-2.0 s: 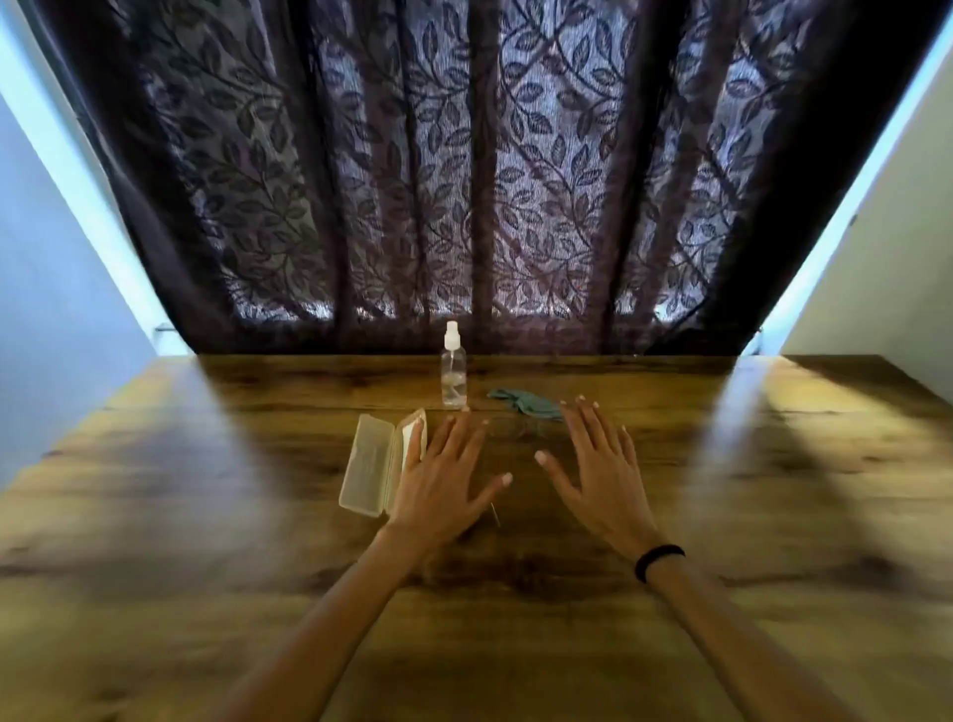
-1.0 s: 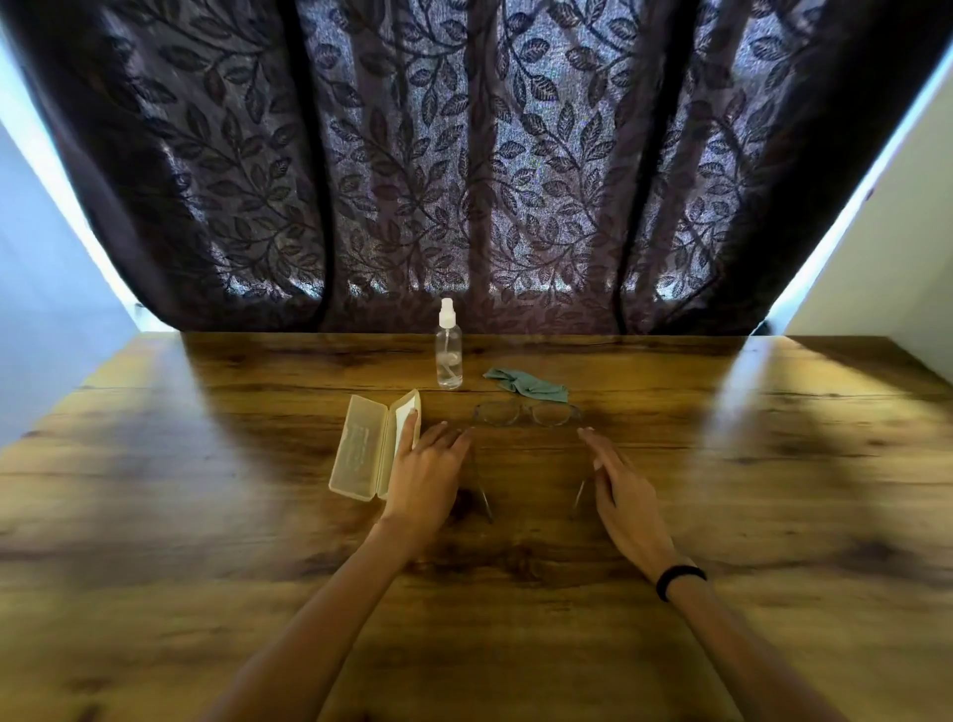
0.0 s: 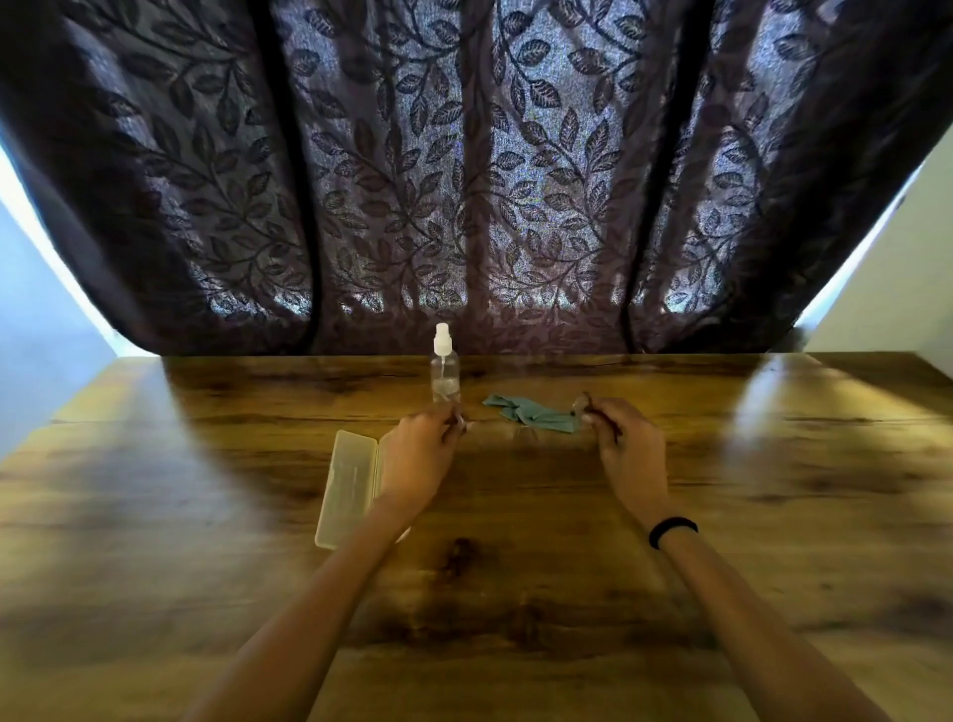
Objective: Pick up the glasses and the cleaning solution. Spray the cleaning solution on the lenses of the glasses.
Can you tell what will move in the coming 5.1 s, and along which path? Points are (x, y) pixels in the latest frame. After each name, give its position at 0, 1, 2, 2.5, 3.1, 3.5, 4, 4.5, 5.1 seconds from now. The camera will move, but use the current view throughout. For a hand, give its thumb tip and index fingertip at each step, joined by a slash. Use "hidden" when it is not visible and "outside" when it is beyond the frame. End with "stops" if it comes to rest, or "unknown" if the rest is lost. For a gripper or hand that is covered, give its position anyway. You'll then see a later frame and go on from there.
clear-framed eyeglasses: (520, 421) (417, 371) (427, 337) (542, 327) (556, 322) (558, 324) (548, 323) stops
clear spray bottle with white nozzle: (445, 374) (445, 374) (516, 377) (596, 405) (568, 386) (557, 373) (626, 384) (636, 395) (643, 426)
left hand: (465, 419)/(458, 413) (342, 371)/(347, 360) (362, 340)/(362, 327) (471, 319)/(476, 308) (497, 319)/(497, 304) (490, 319)/(492, 304) (478, 321)/(484, 304) (479, 320)/(483, 305) (483, 324)/(489, 311)
right hand: (590, 414)/(582, 405) (473, 358)/(469, 334) (501, 362)/(522, 324) (574, 385)/(615, 319) (540, 371)/(553, 308) (529, 355)/(542, 297) (598, 359)/(619, 304) (609, 370)/(658, 326) (633, 383)/(648, 385)

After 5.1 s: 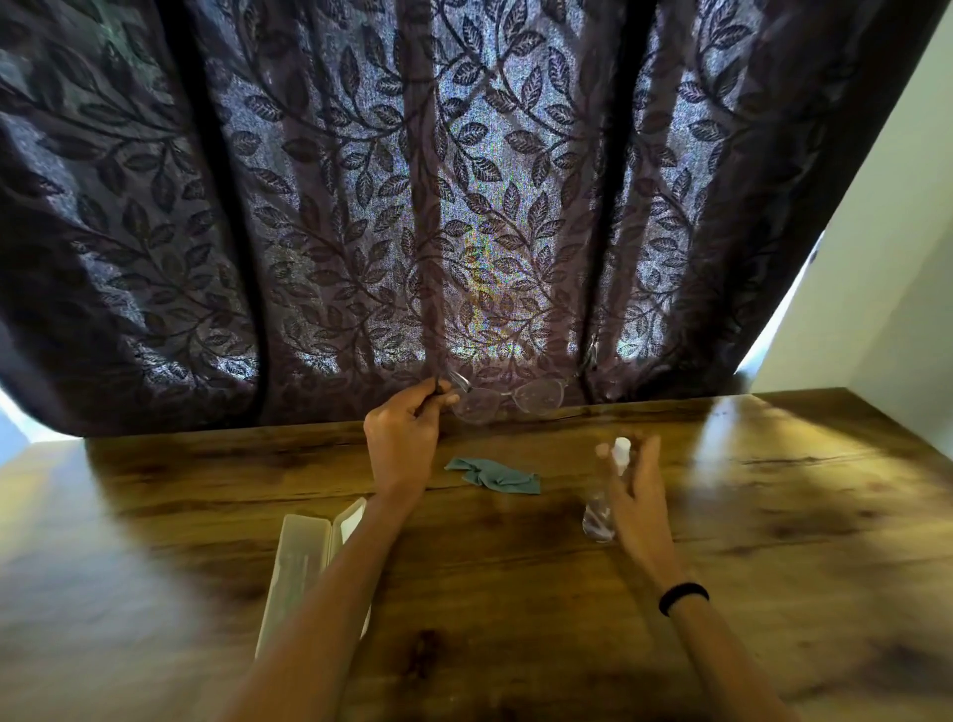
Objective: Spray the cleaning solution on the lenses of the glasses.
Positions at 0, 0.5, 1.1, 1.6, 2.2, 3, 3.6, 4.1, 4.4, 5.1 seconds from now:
clear-framed eyeglasses: (508, 396) (512, 398) (506, 414) (505, 412) (514, 415) (504, 399) (495, 400) (498, 399) (492, 398) (478, 402)
clear spray bottle with white nozzle: (608, 494) (608, 503) (608, 503) (608, 503) (608, 503) (604, 486) (533, 454) (586, 442) (597, 450) (596, 488)
left hand: (439, 392)/(444, 379) (444, 396)/(445, 385) (454, 425)/(447, 404) (465, 391)/(466, 369) (487, 402)/(494, 390) (448, 402)/(446, 384) (433, 402)/(438, 385) (430, 405)/(435, 386) (430, 401)/(431, 383) (418, 407)/(416, 387)
right hand: (594, 447)/(609, 446) (580, 388)/(581, 370) (557, 386)/(558, 382) (525, 411)/(533, 402) (541, 390)/(538, 383) (575, 478)/(618, 415) (497, 431)/(500, 378) (555, 412)/(563, 366) (570, 425)/(599, 381) (567, 416)/(595, 395)

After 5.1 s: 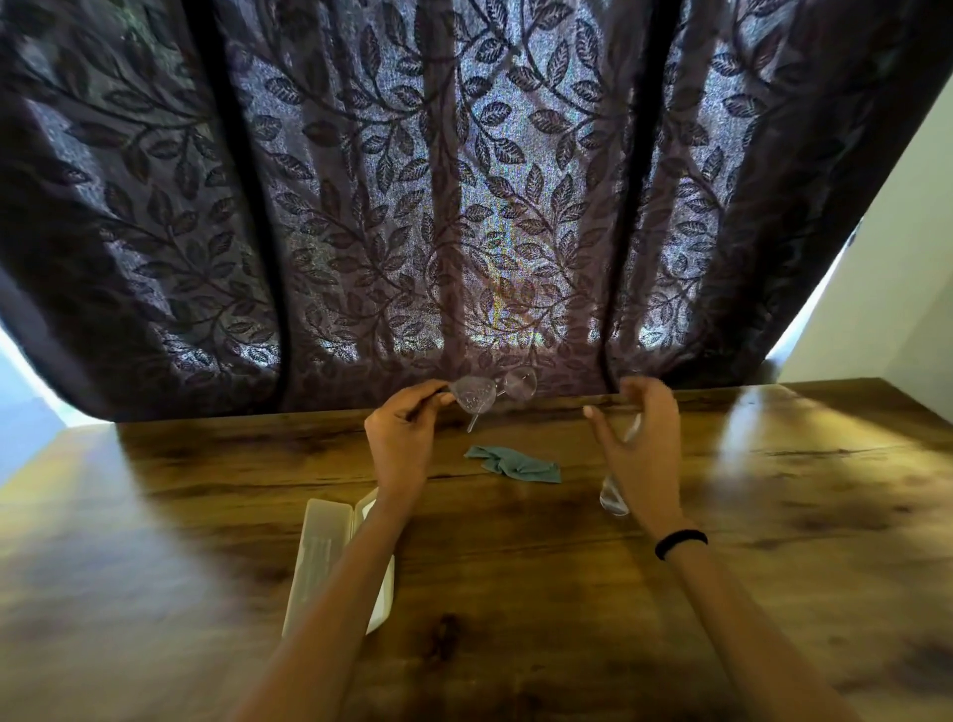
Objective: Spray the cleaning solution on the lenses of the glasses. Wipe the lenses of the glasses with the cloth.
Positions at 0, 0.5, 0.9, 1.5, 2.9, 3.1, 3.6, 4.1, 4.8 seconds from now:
clear-framed eyeglasses: (499, 390) (480, 397) (473, 398) (475, 387) (481, 370) (477, 371) (479, 369) (487, 367) (486, 361)
green cleaning cloth: (515, 464) (503, 462) (506, 460) (492, 390) (472, 379) (472, 387) (467, 377) (488, 376) (459, 379)
left hand: (438, 395)/(437, 374) (422, 407)/(421, 384) (417, 408)/(413, 388) (433, 399)/(438, 376) (446, 381)/(449, 353) (441, 382)/(443, 356) (444, 380)/(449, 354) (446, 382)/(451, 353) (439, 374)/(446, 346)
right hand: (589, 404)/(619, 383) (536, 457)/(530, 453) (531, 451)/(532, 454) (501, 360)/(502, 357) (484, 366)/(466, 349) (489, 383)/(471, 360) (487, 371)/(467, 351) (512, 369)/(484, 343) (475, 377)/(454, 352)

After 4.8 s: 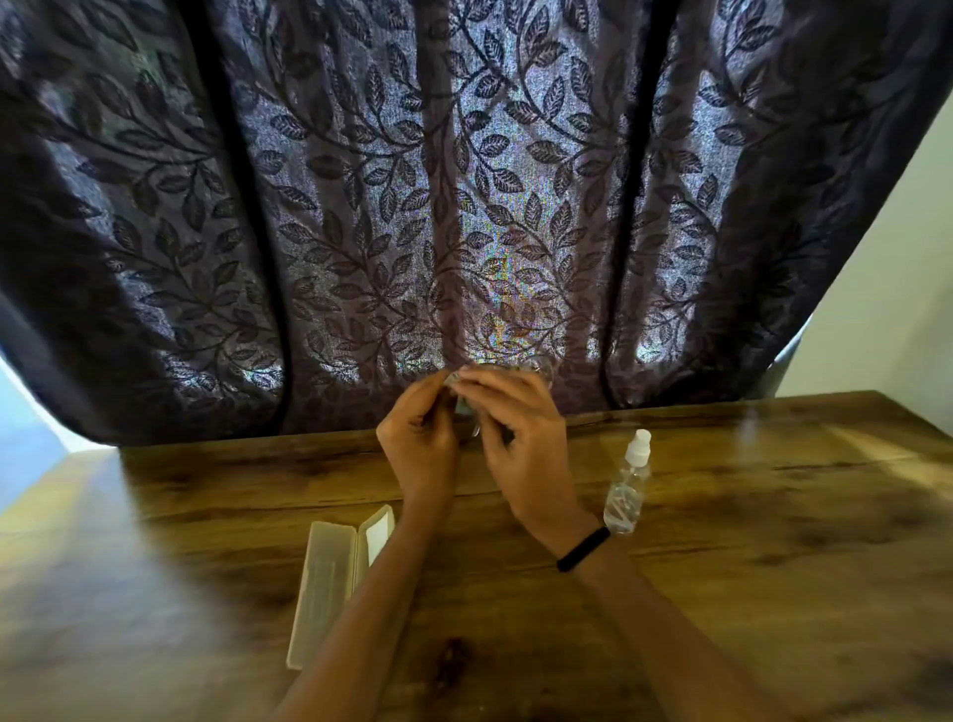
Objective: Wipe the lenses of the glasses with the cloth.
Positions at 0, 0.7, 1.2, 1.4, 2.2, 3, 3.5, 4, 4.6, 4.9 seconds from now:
clear-framed eyeglasses: (488, 381) (502, 378) (490, 379) (488, 378) (501, 398) (509, 403) (502, 392) (507, 389) (517, 385) (511, 392)
green cleaning cloth: (463, 400) (512, 401) (478, 407) (461, 412) (553, 425) (562, 396) (546, 378) (550, 363) (562, 354) (546, 371)
left hand: (443, 395)/(449, 367) (444, 388)/(438, 364) (439, 390)/(436, 360) (428, 394)/(429, 360) (430, 402)/(430, 380) (450, 422)/(466, 429) (444, 422)/(464, 424) (446, 418)/(466, 419) (461, 415)/(479, 414) (460, 416)/(477, 413)
right hand: (478, 398)/(458, 374) (524, 397)/(510, 372) (490, 403)/(474, 383) (478, 407)/(462, 389) (560, 402)/(569, 389) (565, 380)/(560, 361) (555, 379)/(539, 360) (559, 358)/(539, 342) (556, 344)/(560, 314) (533, 362)/(530, 324)

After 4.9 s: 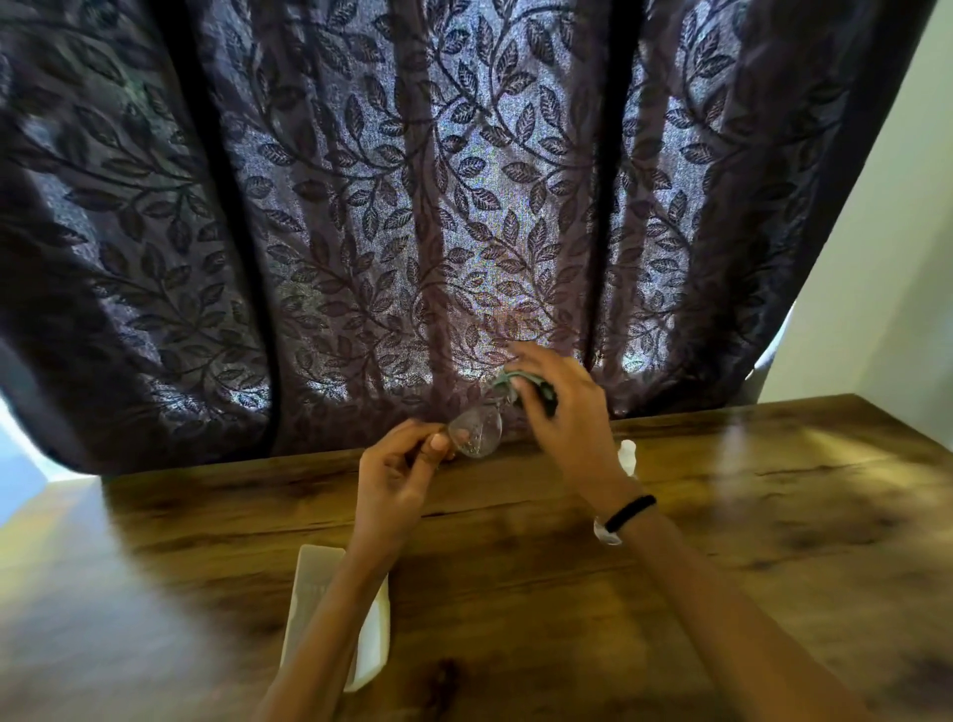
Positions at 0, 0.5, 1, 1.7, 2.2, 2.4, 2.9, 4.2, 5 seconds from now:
clear-framed eyeglasses: (494, 408) (501, 408) (503, 410) (471, 413) (463, 397) (413, 405) (447, 449) (453, 416) (454, 421)
green cleaning cloth: (527, 387) (538, 376) (530, 409) (539, 536) (550, 544) (550, 544) (550, 544) (468, 447) (442, 434)
left hand: (445, 434)/(462, 431) (443, 433)/(460, 431) (447, 430)/(465, 427) (411, 439)/(428, 444) (393, 434)/(417, 445) (361, 445)/(389, 431) (416, 435)/(409, 402) (402, 451)/(398, 429) (411, 452)/(415, 425)
right hand: (516, 377)/(512, 340) (537, 367)/(540, 331) (519, 402)/(532, 358) (534, 518)/(526, 506) (517, 440)/(508, 434) (534, 407)/(522, 407) (494, 397)/(495, 398) (468, 456)/(466, 436) (453, 439)/(446, 421)

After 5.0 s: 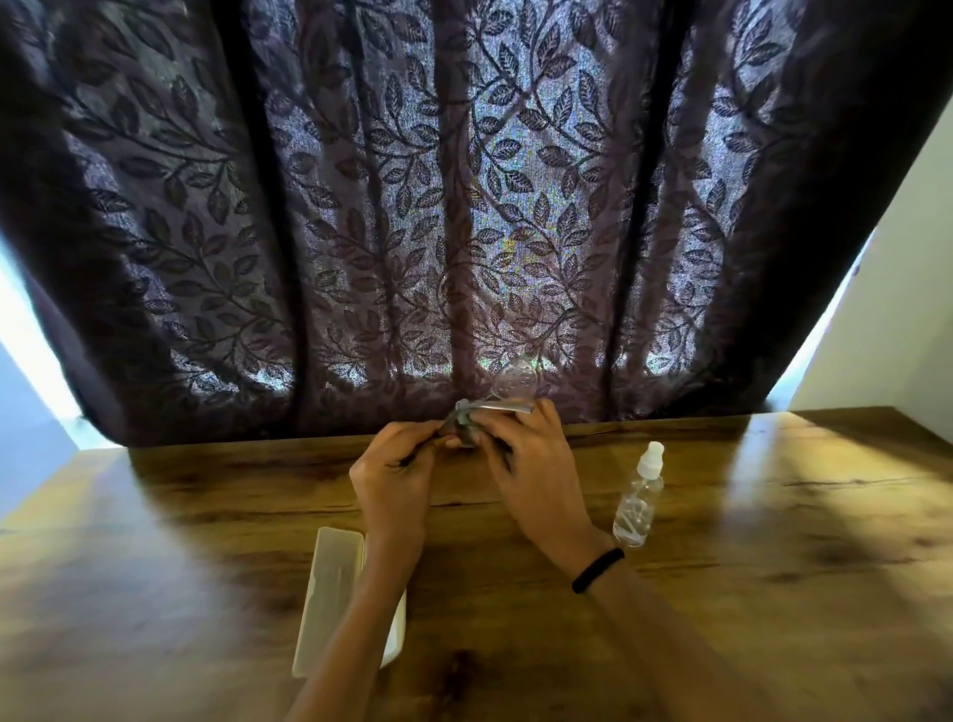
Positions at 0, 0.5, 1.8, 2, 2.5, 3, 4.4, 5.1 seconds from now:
clear-framed eyeglasses: (479, 412) (474, 414) (472, 384) (475, 381) (483, 374) (483, 385) (495, 409) (488, 408)
green cleaning cloth: (469, 424) (460, 427) (449, 417) (456, 420) (468, 402) (463, 422) (543, 388) (516, 397)
left hand: (435, 440)/(441, 414) (426, 440)/(429, 412) (421, 414)/(415, 391) (427, 409)/(420, 386) (424, 412)/(422, 392) (423, 416)/(417, 390) (437, 430)/(435, 406) (428, 424)/(425, 397)
right hand: (478, 430)/(472, 411) (478, 446)/(458, 416) (451, 437)/(435, 395) (470, 437)/(445, 398) (471, 433)/(476, 384) (467, 441)/(451, 407) (538, 387)/(541, 374) (524, 407)/(504, 394)

